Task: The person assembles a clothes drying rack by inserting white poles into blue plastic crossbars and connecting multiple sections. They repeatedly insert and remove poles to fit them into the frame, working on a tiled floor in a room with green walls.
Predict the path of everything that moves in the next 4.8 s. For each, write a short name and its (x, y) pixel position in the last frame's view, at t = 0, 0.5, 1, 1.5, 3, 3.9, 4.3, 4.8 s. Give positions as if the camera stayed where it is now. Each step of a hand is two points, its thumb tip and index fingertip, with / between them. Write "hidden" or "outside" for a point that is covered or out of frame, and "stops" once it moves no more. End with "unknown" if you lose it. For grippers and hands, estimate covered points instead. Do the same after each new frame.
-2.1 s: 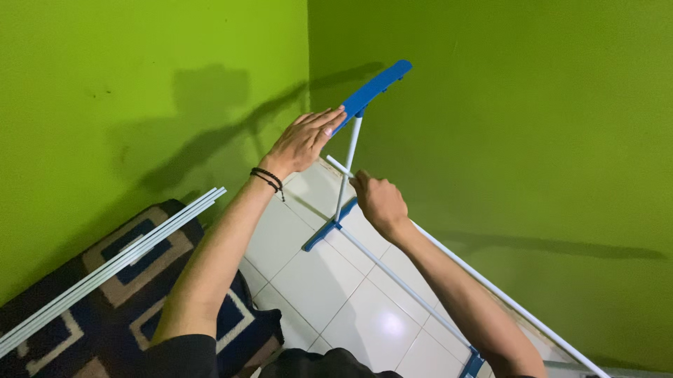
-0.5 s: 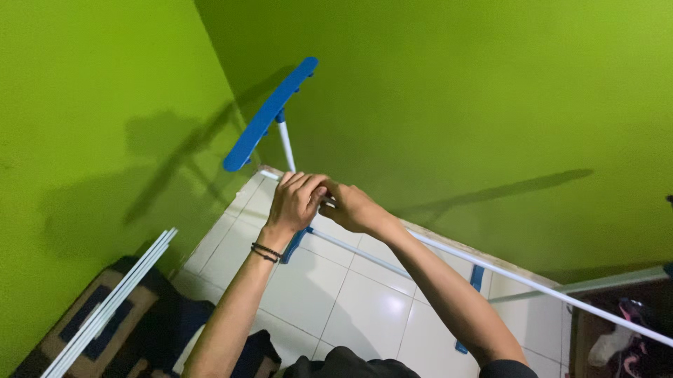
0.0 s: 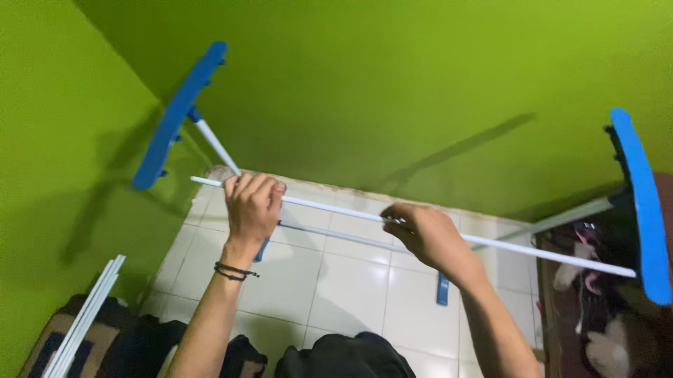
long thin white pole: (413, 225) (353, 225) (331, 224) (363, 232) (365, 234) (356, 232) stops
left hand: (283, 180)/(278, 186) (369, 225)/(349, 222) (427, 252)/(403, 244) (576, 282)/(547, 271) (569, 273)/(533, 277) (567, 274)/(538, 279) (556, 279)/(539, 270) (565, 276)/(537, 282)
right hand: (384, 226)/(385, 214) (467, 245)/(479, 226) (600, 244)/(620, 219) (627, 256)/(634, 226) (577, 285)/(610, 241) (574, 286)/(609, 242) (577, 288)/(610, 241) (571, 282)/(607, 243)

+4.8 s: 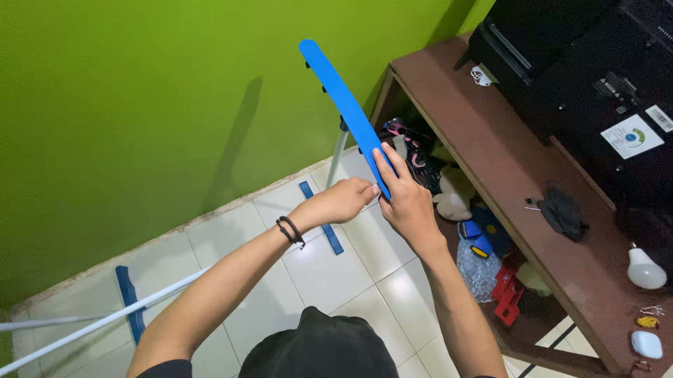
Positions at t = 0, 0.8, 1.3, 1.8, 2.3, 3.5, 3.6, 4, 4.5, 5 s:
long thin white pole: (187, 280) (181, 280) (182, 278) (173, 283) (182, 278) (182, 281) (180, 278) (181, 268) (185, 272) (208, 262)
left hand: (376, 186)/(365, 203) (379, 188)/(366, 195) (370, 192)/(360, 193) (373, 186)/(352, 203) (371, 191)/(358, 193) (370, 185)/(354, 200) (368, 187)/(348, 202) (364, 194)/(349, 195) (362, 196)/(346, 198) (359, 203)/(345, 207)

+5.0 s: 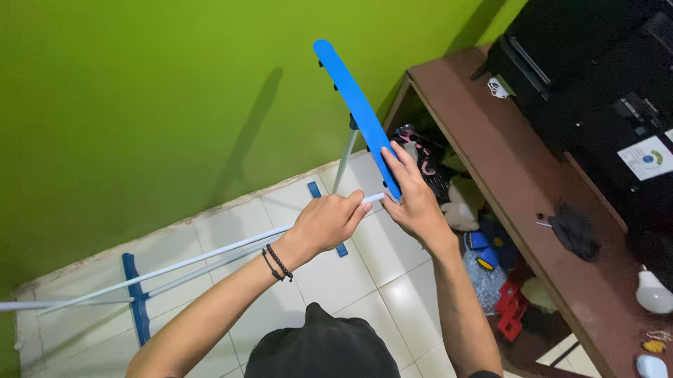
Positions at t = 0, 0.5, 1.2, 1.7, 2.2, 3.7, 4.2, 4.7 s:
long thin white pole: (216, 252) (243, 251) (271, 238) (270, 232) (234, 241) outside outside outside
left hand: (368, 206)/(354, 208) (342, 209)/(328, 213) (287, 227)/(290, 218) (277, 233)/(278, 238) (231, 257)/(236, 260) outside outside outside
right hand: (384, 195)/(383, 146) (359, 208)/(355, 163) (290, 227)/(280, 217) (296, 169)/(296, 162) (235, 162)/(233, 148) outside outside outside

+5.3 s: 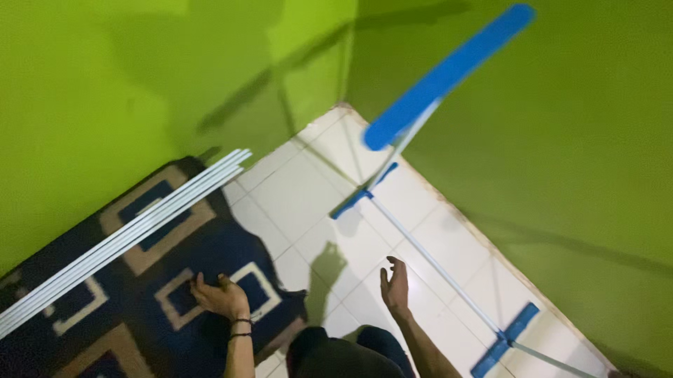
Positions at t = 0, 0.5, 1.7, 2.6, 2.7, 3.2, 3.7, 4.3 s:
curved blue plastic crossbar: (447, 76) (447, 76) (414, 61) (406, 73) (403, 69) (401, 71) (394, 83) (401, 71)
left hand: (222, 275)/(199, 275) (396, 221)/(397, 215) (423, 79)/(432, 48) (428, 73)/(407, 61) (428, 79)/(416, 59) (425, 84)/(418, 50) (420, 75)/(397, 71) (407, 91)/(405, 60)
right hand: (382, 270)/(389, 258) (436, 249)/(440, 241) (384, 93)/(382, 109) (386, 92)/(391, 87) (386, 90)/(382, 95) (380, 98)/(378, 106) (378, 98)/(398, 81) (374, 103)/(372, 107)

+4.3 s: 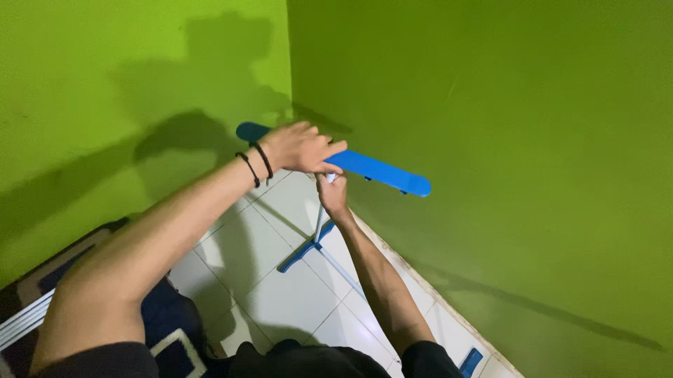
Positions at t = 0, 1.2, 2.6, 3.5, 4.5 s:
left hand: (339, 175)/(337, 146) (338, 173)/(332, 144) (342, 149)/(317, 150) (343, 166)/(337, 134) (333, 167)/(324, 140)

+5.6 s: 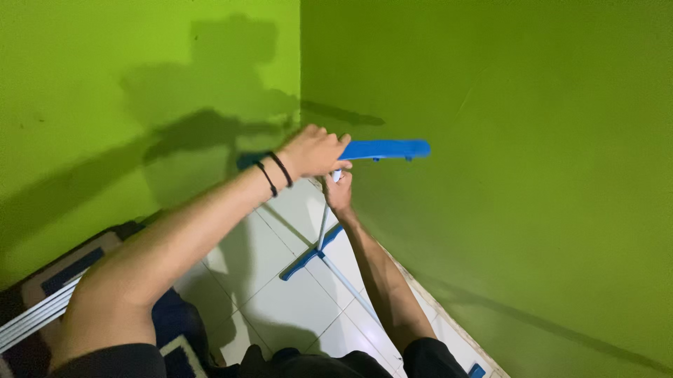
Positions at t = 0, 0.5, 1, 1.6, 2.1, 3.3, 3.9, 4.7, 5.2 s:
curved blue plastic crossbar: (333, 151) (332, 152) (343, 151) (336, 152) (345, 149) (345, 149) (338, 147) (332, 159) (347, 149)
left hand: (350, 168)/(343, 138) (354, 164)/(335, 149) (352, 170)/(358, 140) (356, 162)/(343, 144) (350, 166)/(357, 140) (350, 165)/(359, 143) (351, 161)/(349, 134) (346, 148)/(335, 131) (342, 156)/(362, 151)
right hand: (324, 172)/(326, 182) (324, 172)/(330, 175) (329, 169)/(331, 181) (327, 170)/(332, 174) (328, 167)/(330, 182) (329, 168)/(331, 183) (325, 167)/(327, 177) (319, 171)/(329, 160) (324, 169)/(327, 181)

